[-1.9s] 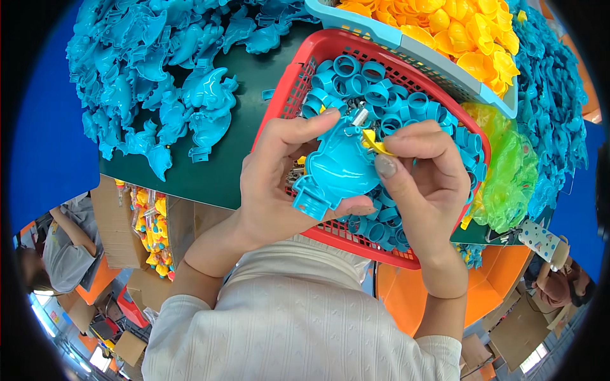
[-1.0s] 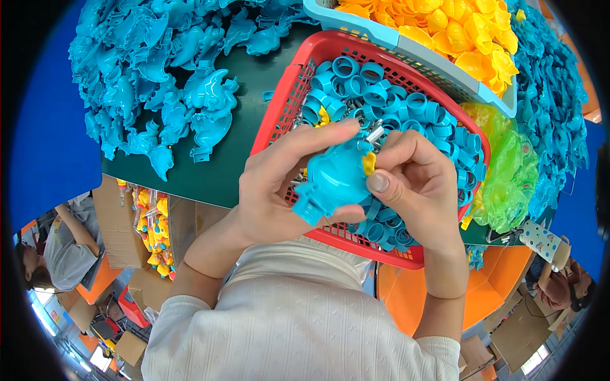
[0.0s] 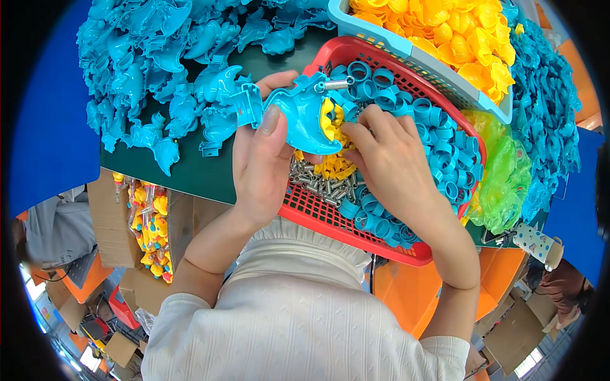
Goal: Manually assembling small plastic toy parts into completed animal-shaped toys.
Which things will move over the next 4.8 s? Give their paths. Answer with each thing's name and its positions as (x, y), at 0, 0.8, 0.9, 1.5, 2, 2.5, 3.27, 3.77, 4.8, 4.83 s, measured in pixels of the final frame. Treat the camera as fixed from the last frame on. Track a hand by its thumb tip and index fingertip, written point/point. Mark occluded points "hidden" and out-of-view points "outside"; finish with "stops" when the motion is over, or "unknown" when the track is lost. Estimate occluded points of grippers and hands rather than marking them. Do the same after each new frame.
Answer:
teal dinosaur body half with metal spring: (297, 116) (298, 120) (299, 121) (307, 121) (321, 123) (352, 158) (352, 160) (353, 164) (342, 132) (343, 134)
small yellow spine strip: (327, 119) (328, 126) (327, 126) (335, 128) (347, 136) (374, 176) (371, 179) (367, 182) (369, 128) (369, 127)
yellow curved belly piece: hidden hidden hidden hidden (480, 8) (381, 141) (364, 134) (361, 137) (335, 103) (335, 108)
left hand: (269, 105)/(290, 75) (271, 112)/(293, 78) (271, 112)/(292, 79) (280, 111)/(297, 77) (302, 123)/(311, 87) (358, 171)/(351, 122) (350, 166)/(338, 120) (345, 161)/(335, 130) (335, 140)/(316, 99) (340, 142)/(319, 99)
right hand: (358, 151)/(356, 140) (394, 143)/(395, 129) (388, 149)/(389, 140) (449, 36)/(450, 25) (469, 15)/(470, 2) (386, 141)/(388, 122) (381, 146)/(383, 128) (380, 143)/(387, 132) (376, 142)/(378, 120) (365, 149)/(366, 130)

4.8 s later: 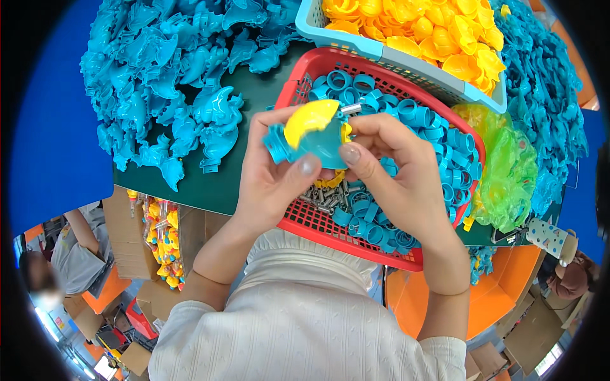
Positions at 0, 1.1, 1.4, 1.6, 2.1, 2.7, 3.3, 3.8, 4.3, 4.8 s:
teal dinosaur body half with metal spring: (320, 143) (312, 159) (314, 155) (313, 154) (317, 155) (326, 142) (317, 135) (327, 150) (332, 159) (339, 163)
small yellow spine strip: (346, 133) (322, 139) (319, 136) (318, 134) (324, 134) (326, 128) (335, 121) (349, 131) (352, 134) (358, 137)
yellow curved belly piece: (311, 119) (285, 154) (285, 151) (284, 148) (289, 147) (308, 164) (309, 164) (323, 174) (328, 178) (331, 182)
plain teal dinosaur body half: hidden hidden hidden hidden hidden (398, 102) (366, 144) (367, 150) stops
left hand: (312, 151)/(297, 111) (274, 139)/(308, 119) (273, 139)/(308, 116) (273, 137)/(304, 114) (276, 136)/(308, 115) (324, 181)/(307, 122) (332, 195)/(312, 113) (344, 195)/(325, 126) (347, 199)/(333, 135) (346, 204)/(340, 138)
right hand: (344, 156)/(346, 136) (529, 114)/(521, 103) (539, 95)/(538, 93) (507, 78)/(514, 69) (517, 80)/(519, 80) (420, 116)/(411, 77) (368, 181)/(389, 94) (357, 199)/(374, 107) (361, 192)/(369, 112) (351, 201)/(370, 114)

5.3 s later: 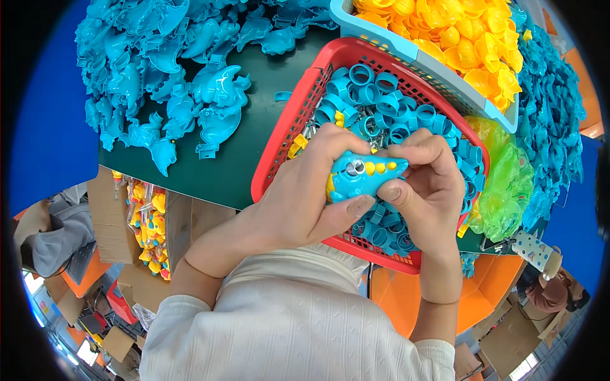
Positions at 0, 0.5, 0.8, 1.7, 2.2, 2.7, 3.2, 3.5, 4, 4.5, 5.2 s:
teal dinosaur body half with metal spring: (360, 182) (374, 182) (359, 170) (335, 177) (327, 177) (342, 167) (359, 194) (358, 195) (343, 158) (336, 182) (335, 182)
small yellow spine strip: (379, 168) (411, 172) hidden hidden hidden hidden hidden hidden hidden hidden hidden
yellow curved belly piece: (331, 186) (349, 167) (350, 149) (353, 164) (348, 163) (362, 149) (363, 175) (363, 175) (361, 137) (358, 169) (359, 166)
plain teal dinosaur body half: (367, 159) (379, 153) (366, 127) (380, 169) (377, 170) (390, 155) (366, 150) (365, 150) (390, 142) (384, 174) (387, 174)
left hand: (369, 211)/(360, 145) (376, 221)/(371, 121) (355, 184)/(353, 114) (362, 232)/(363, 124) (359, 250)/(352, 115) (359, 201)/(306, 72) (362, 219)/(362, 125) (362, 217)/(363, 131) (353, 184)/(333, 93) (365, 224)/(363, 135) (362, 233)/(358, 126)
right hand: (384, 198)/(394, 155) (402, 191)/(423, 162) (380, 191)/(413, 163) (369, 221)/(388, 145) (372, 220)/(385, 153) (377, 213)/(397, 141) (378, 204)/(400, 150) (378, 204)/(397, 153) (367, 205)/(393, 165) (392, 210)/(394, 146) (385, 214)/(396, 148)

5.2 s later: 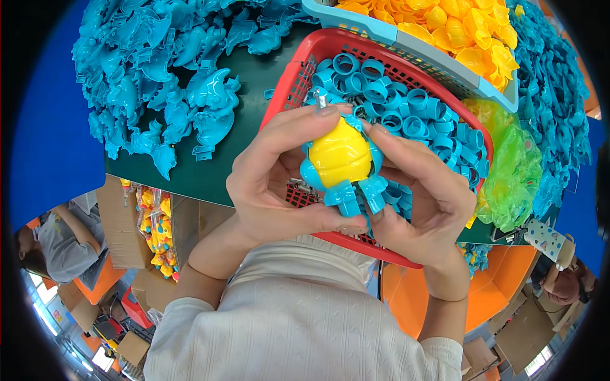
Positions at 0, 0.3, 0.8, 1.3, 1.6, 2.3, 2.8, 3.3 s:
teal dinosaur body half with metal spring: (317, 173) (318, 164) (319, 167) (315, 173) (319, 170) (338, 178) (340, 189) (336, 189)
yellow curved belly piece: (340, 155) (341, 147) (341, 147) (336, 154) (340, 152) (339, 147) (344, 163) (344, 167)
plain teal dinosaur body half: (372, 162) (370, 153) (371, 148) (367, 157) (369, 154) (352, 120) (349, 136) (345, 143)
left hand: (352, 226)/(332, 114) (351, 219)/(336, 110) (353, 227)/(337, 110) (354, 224)/(331, 119) (353, 232)/(343, 117) (344, 203)/(292, 73) (355, 219)/(343, 121) (353, 208)/(346, 121)
right hand: (374, 205)/(378, 134) (366, 201)/(380, 131) (370, 199)/(380, 129) (374, 205)/(374, 138) (364, 199)/(373, 137) (364, 202)/(385, 122) (368, 195)/(379, 137) (366, 189)/(380, 134)

